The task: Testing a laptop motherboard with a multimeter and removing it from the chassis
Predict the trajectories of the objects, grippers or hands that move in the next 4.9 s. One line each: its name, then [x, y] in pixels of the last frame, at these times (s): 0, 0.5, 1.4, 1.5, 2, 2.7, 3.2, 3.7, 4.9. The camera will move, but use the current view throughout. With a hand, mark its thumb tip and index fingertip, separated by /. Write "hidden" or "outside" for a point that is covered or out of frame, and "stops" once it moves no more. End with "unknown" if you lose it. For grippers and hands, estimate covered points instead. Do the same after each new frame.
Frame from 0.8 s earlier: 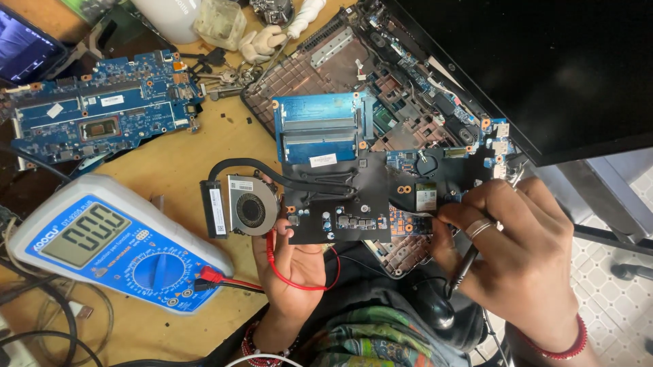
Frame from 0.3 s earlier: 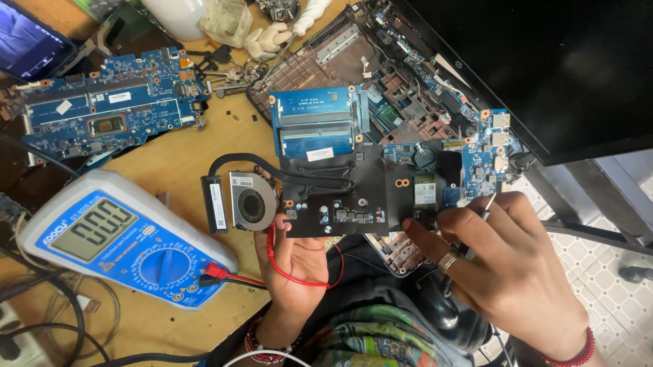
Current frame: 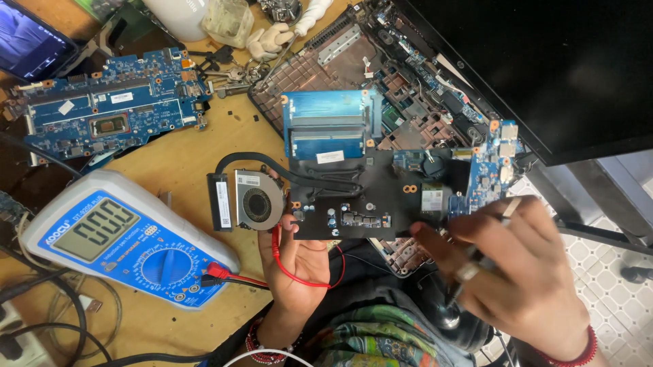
blue laptop motherboard with fan and black shielding: [364, 186] [376, 191] [377, 191] [378, 193] [360, 186] [351, 190] [363, 188] stops
black multimeter probe: [473, 259] [475, 223] [476, 216] [479, 220] [574, 236] [600, 239] [586, 238] [585, 239] [580, 240]
red multimeter probe lead: [276, 239] [283, 240] [284, 239] [284, 240] [274, 235] [263, 240] stops
left hand: [293, 227]/[277, 203] [305, 230]/[289, 208] [306, 229]/[292, 202] [303, 226]/[286, 194] [290, 226]/[275, 202] [283, 234]/[280, 215] [286, 233]/[277, 207] [285, 234]/[274, 208] [281, 234]/[274, 214]
right hand: [441, 245]/[421, 226] [438, 214]/[415, 193] [452, 206]/[419, 173] [461, 208]/[421, 175] [521, 207]/[536, 154] [561, 164]/[560, 158] [549, 169]/[542, 166] [546, 167]/[542, 168] [542, 170]/[541, 168]

